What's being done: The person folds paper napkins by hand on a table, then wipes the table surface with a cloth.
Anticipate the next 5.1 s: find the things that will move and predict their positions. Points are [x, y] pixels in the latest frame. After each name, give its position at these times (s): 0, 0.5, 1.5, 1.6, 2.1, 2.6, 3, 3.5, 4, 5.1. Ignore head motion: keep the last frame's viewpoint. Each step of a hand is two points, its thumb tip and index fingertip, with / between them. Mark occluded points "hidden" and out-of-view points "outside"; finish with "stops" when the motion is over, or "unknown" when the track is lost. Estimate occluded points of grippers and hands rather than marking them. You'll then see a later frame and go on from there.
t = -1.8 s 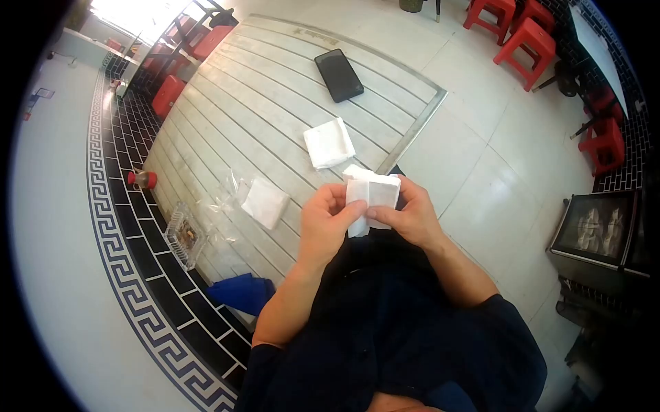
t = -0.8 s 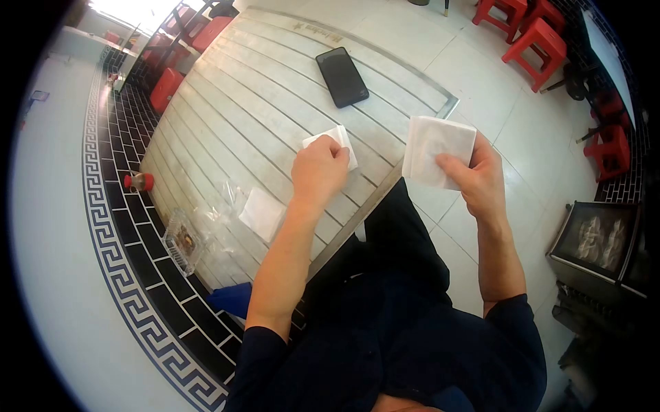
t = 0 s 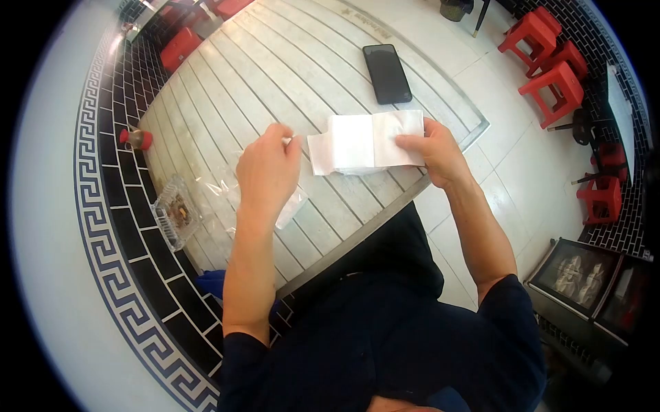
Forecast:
left hand: [292, 143]/[283, 142] [320, 134]/[319, 125] [349, 129]/[347, 123] [348, 129]/[345, 127] [368, 131]/[378, 106] [360, 130]/[371, 105] [354, 128]/[363, 105] [349, 127]/[360, 102] [327, 108]/[326, 91] [343, 128]/[341, 120]
right hand: [397, 138]/[394, 126] [408, 137]/[403, 127] [411, 137]/[407, 126] [411, 137]/[407, 126] [415, 138]/[413, 122] [415, 137]/[411, 120] [412, 139]/[409, 124] stops

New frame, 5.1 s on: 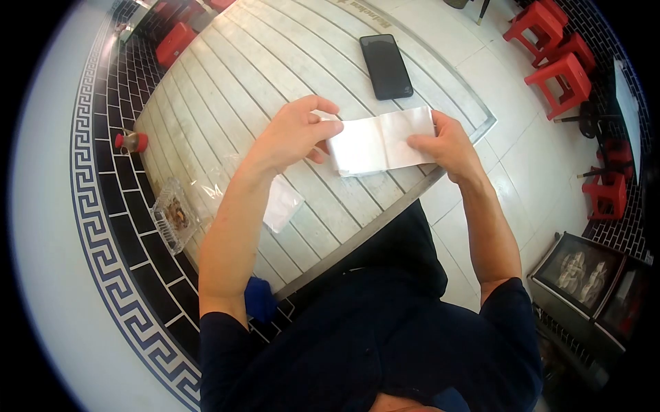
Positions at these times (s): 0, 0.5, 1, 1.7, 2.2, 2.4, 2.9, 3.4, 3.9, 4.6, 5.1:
stack of white paper napkins: [406, 138] [406, 136] [399, 136] [358, 144] [356, 148] [355, 154] [357, 157] [361, 178] [365, 224] [360, 248] [348, 256]
stack of white paper napkins: [355, 148] [368, 150] [365, 160] [361, 173] [358, 179] [358, 182] hidden hidden hidden hidden hidden
left hand: [338, 130]/[336, 120] [364, 157]/[372, 140] [376, 158]/[380, 140] [321, 137]/[322, 141] [334, 149]/[321, 142] [350, 179]/[338, 101] [346, 182]/[348, 113] [348, 208]/[354, 138] [350, 253]/[353, 199] [353, 276]/[351, 244] [328, 263]/[338, 246]
right hand: [413, 139]/[409, 125] [412, 137]/[411, 124] [408, 138]/[414, 121] [377, 140]/[384, 130] [381, 157]/[380, 124] [379, 181]/[344, 120] [376, 177]/[353, 121] [383, 198]/[351, 146] [392, 234]/[359, 201] [366, 262]/[356, 237] [348, 260]/[340, 238]

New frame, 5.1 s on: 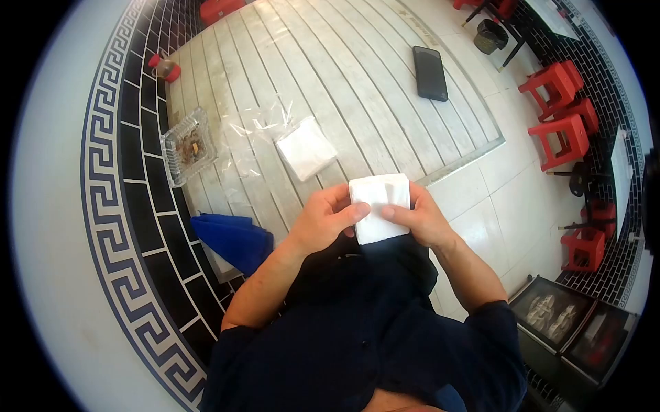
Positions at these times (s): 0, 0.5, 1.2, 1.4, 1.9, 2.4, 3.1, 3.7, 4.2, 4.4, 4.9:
stack of white paper napkins: [381, 207] [382, 206] [348, 172] [349, 176] [332, 169] [331, 161] [323, 163] [315, 166] [314, 162] stops
small stack of white paper napkins: [306, 148] [306, 148] [318, 155] [320, 156] [303, 152] [300, 160] [298, 164] [290, 162] [291, 158] stops
clear plastic wrapper: [256, 136] [256, 136] [265, 136] [265, 137] [262, 129] [256, 131] [261, 138] [249, 149] [248, 146] stops
left hand: [365, 207]/[371, 197] [330, 173]/[323, 180] [309, 163]/[302, 167] [319, 165]/[310, 169] [291, 153]/[283, 140] [295, 155]/[294, 145] [301, 162]/[299, 155] [283, 181]/[272, 174] [291, 185]/[285, 185] stops
right hand: [382, 209]/[373, 191] [378, 201]/[373, 186] [342, 165]/[337, 156] [344, 173]/[340, 163] [325, 171]/[320, 155] [324, 163]/[328, 147] [327, 195]/[317, 177] [322, 186]/[308, 178] [318, 185]/[306, 177] [315, 186]/[306, 179] [302, 187]/[300, 186]

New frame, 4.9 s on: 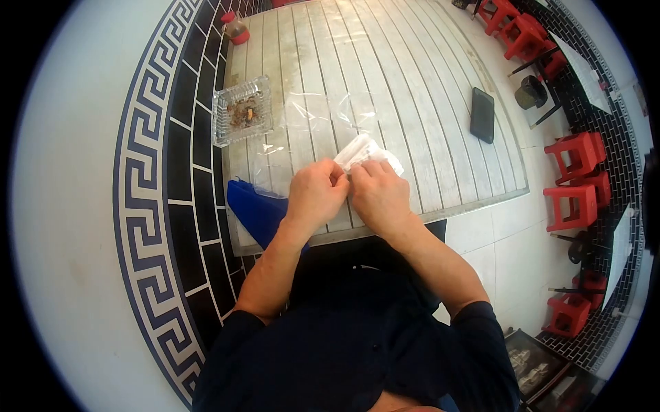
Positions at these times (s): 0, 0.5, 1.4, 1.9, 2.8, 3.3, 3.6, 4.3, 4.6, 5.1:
stack of white paper napkins: [376, 161] [370, 159] [377, 159] [398, 173] [398, 185] [397, 181] [395, 186] [402, 185] stops
small stack of white paper napkins: [354, 150] [346, 150] [349, 148] [375, 159] hidden hidden hidden hidden hidden hidden
clear plastic wrapper: [311, 128] [315, 120] [327, 119] stops
left hand: [345, 179]/[340, 179] [335, 152]/[329, 148] [354, 154]/[355, 145] [380, 176]/[377, 149] [374, 162]/[381, 150] [377, 169]/[386, 157] [380, 169]/[391, 165] [373, 173]/[382, 161] [373, 172]/[385, 173] [373, 172]/[388, 171]
right hand: [359, 182]/[358, 181] [355, 184]/[348, 171] [381, 174]/[410, 143] [397, 185]/[407, 171] [396, 200]/[392, 174] [395, 185]/[399, 167] [390, 195]/[391, 176] [402, 187]/[400, 169] [406, 182]/[402, 166] [401, 186]/[399, 167]

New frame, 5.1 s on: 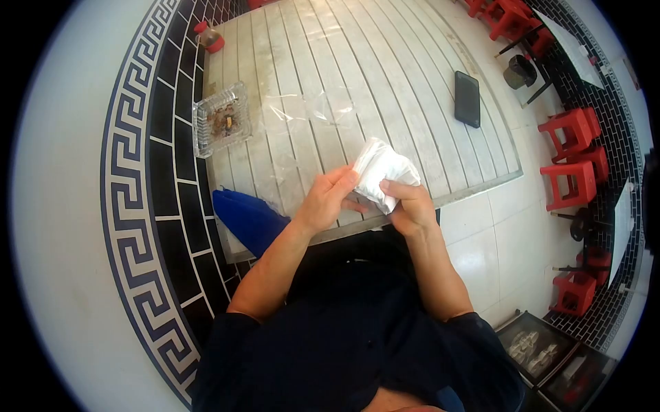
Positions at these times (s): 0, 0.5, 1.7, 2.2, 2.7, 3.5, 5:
stack of white paper napkins: [387, 176] [386, 170] [372, 176] [376, 181] [377, 178] [378, 186] [381, 184]
left hand: [351, 170]/[368, 166] [363, 197]/[371, 167] [349, 191]/[350, 170] [344, 203]/[346, 148] [351, 163]/[355, 154] [356, 179]/[368, 170] [352, 167]/[370, 167]
right hand: [382, 182]/[380, 162] [391, 171]/[383, 156] [372, 182]/[372, 165] [373, 192]/[369, 167] [379, 180]/[374, 158] [382, 201]/[372, 179] [386, 183]/[373, 164]

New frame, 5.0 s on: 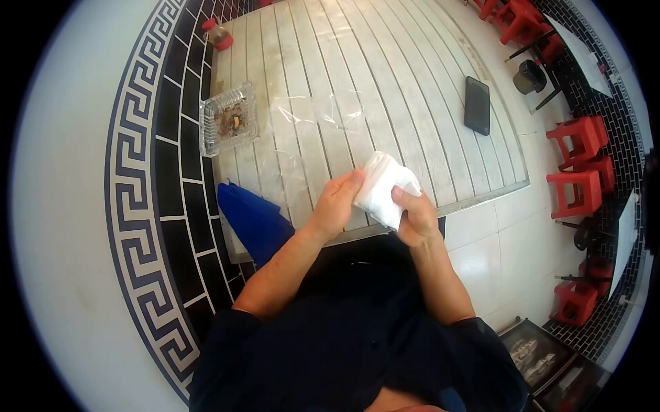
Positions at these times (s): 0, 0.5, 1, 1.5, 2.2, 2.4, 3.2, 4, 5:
stack of white paper napkins: [388, 192] [383, 194] [384, 195] [385, 180] [372, 199] [368, 199] [370, 187] [376, 173] [407, 179]
left hand: [360, 173]/[377, 173] [358, 173]/[367, 167] [363, 188]/[367, 181] [374, 187]/[371, 171] [360, 182]/[363, 170] [367, 181]/[369, 173] [360, 205]/[351, 157] [365, 194]/[361, 153] [388, 194]/[384, 186]
right hand: [393, 191]/[381, 170] [391, 199]/[384, 171] [383, 201]/[383, 181] [388, 192]/[399, 180] [384, 187]/[392, 181] [377, 185]/[384, 180] [373, 195]/[388, 182] [400, 184]/[398, 164] [412, 183]/[425, 177]

